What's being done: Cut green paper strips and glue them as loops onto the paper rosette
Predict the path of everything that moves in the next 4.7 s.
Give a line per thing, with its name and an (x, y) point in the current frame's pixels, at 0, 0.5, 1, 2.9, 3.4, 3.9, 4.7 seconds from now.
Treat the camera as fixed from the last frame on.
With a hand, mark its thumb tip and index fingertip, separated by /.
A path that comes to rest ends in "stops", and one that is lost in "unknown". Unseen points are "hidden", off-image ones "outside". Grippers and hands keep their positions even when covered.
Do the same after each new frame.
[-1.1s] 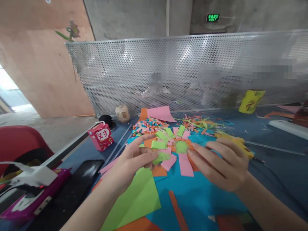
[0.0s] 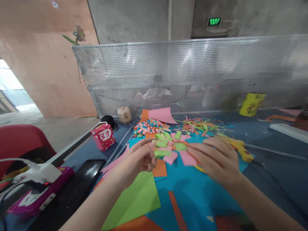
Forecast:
multicolored paper rosette: (177, 148) (175, 159) (172, 164) (175, 153) (175, 151) (181, 152) (179, 151)
left hand: (156, 142)/(157, 140) (150, 136)/(155, 133) (155, 143)/(156, 138) (97, 174)/(76, 152) (160, 171)/(168, 184) (160, 155)/(163, 159) (165, 160)/(162, 159)
right hand: (192, 153)/(189, 153) (181, 158)/(181, 154) (179, 164)/(175, 154) (183, 152)/(180, 146) (190, 157)/(183, 157) (193, 158)/(189, 163) (188, 162)/(186, 160)

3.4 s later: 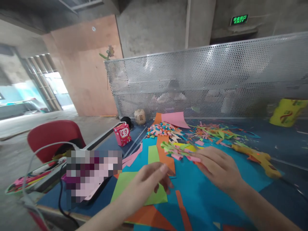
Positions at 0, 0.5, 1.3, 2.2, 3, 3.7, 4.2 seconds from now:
multicolored paper rosette: (184, 152) (189, 153) (188, 152) (193, 144) (184, 162) stops
left hand: (168, 166)/(175, 179) (169, 153)/(172, 157) (173, 158)/(171, 157) (161, 144)/(161, 157) (169, 141)/(170, 140) (168, 142)/(170, 140) (167, 140)/(168, 137)
right hand: (198, 160)/(190, 157) (200, 160)/(196, 164) (195, 163)/(194, 161) (202, 149)/(200, 146) (189, 159)/(188, 153) (188, 160)/(186, 153) (189, 160)/(189, 156)

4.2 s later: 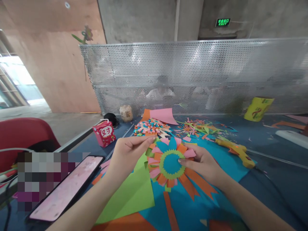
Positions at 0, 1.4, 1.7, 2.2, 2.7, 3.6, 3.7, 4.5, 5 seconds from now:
multicolored paper rosette: (172, 164) (172, 163) (173, 161) (172, 155) (172, 156) (175, 159) (175, 158) (180, 140) (179, 142)
left hand: (154, 140)/(155, 136) (154, 141)/(156, 136) (148, 133)/(151, 127) (153, 134)/(157, 132) (155, 137)/(160, 132) (152, 148)/(160, 136) (150, 144)/(159, 134) unknown
right hand: (177, 160)/(178, 155) (178, 159)/(180, 157) (179, 158)/(181, 156) (178, 152)/(180, 151) (178, 154)/(178, 151) (181, 156)/(179, 149) (181, 155)/(180, 151) (187, 140)/(195, 146) (186, 141)/(192, 147)

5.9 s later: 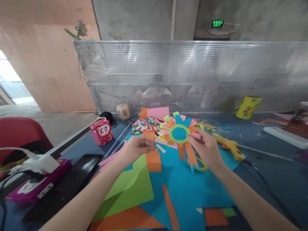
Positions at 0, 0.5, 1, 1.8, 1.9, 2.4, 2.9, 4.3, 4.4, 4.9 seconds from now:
multicolored paper rosette: (180, 133) (172, 143) (159, 152) stops
yellow hot glue gun: (230, 145) (230, 145) (230, 145) (230, 145) (230, 145) (230, 145) (230, 145) (230, 145) (230, 145) (223, 140)
left hand: (154, 148)/(154, 143) (133, 134)/(133, 133) (134, 146)/(133, 142) (141, 147)/(142, 144) (141, 147)/(142, 145) (143, 146)/(142, 145) (143, 145)/(142, 144) (156, 145)/(156, 150) (154, 143)/(154, 147) (154, 140)/(153, 143)
right hand: (186, 136)/(189, 139) (174, 149)/(169, 142) (189, 144)/(188, 145) (172, 140)/(168, 137) (172, 140)/(168, 138) (172, 141)/(170, 138) (171, 141)/(169, 135) (167, 141)/(165, 137) (177, 135)/(176, 133) (215, 142)/(227, 149)

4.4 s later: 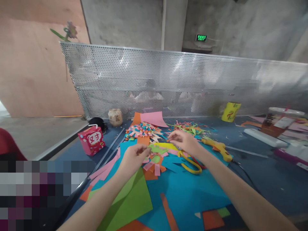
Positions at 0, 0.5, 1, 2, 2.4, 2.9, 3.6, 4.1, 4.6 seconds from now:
yellow hot glue gun: (219, 147) (214, 143) (203, 123) (171, 134) (171, 134) (171, 134) (171, 133) (176, 130) hidden
green paper strip: (155, 149) (154, 146) (153, 146) (147, 144) (147, 144) (148, 144) (148, 144) (151, 145) (149, 143)
left hand: (151, 149)/(151, 154) (151, 147)/(150, 150) (149, 144)/(148, 148) (144, 144)/(144, 147) stops
right hand: (173, 140)/(171, 139) (206, 145)/(218, 151) (200, 129)/(205, 127) (175, 141)/(179, 140) (176, 140)/(179, 138) (176, 140)/(179, 138) (176, 140)/(179, 138) (181, 137)/(183, 134) unknown

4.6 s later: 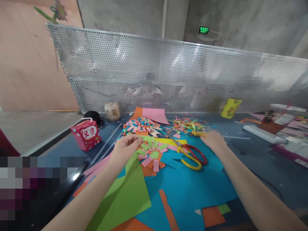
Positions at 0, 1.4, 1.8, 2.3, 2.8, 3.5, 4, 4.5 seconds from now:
multicolored paper rosette: (154, 155) (151, 150) (164, 138) (161, 140) (158, 145) (163, 151) (164, 146) (158, 142)
green paper strip: (147, 139) (145, 136) (149, 138) (158, 149) (155, 143) (162, 145) (189, 106) (183, 112)
left hand: (144, 138)/(143, 142) (142, 136)/(141, 139) (141, 135)/(143, 137) (150, 145)/(154, 147) (150, 143)/(151, 144) (155, 148)/(155, 148) (153, 146)/(144, 128) (150, 142)/(147, 139)

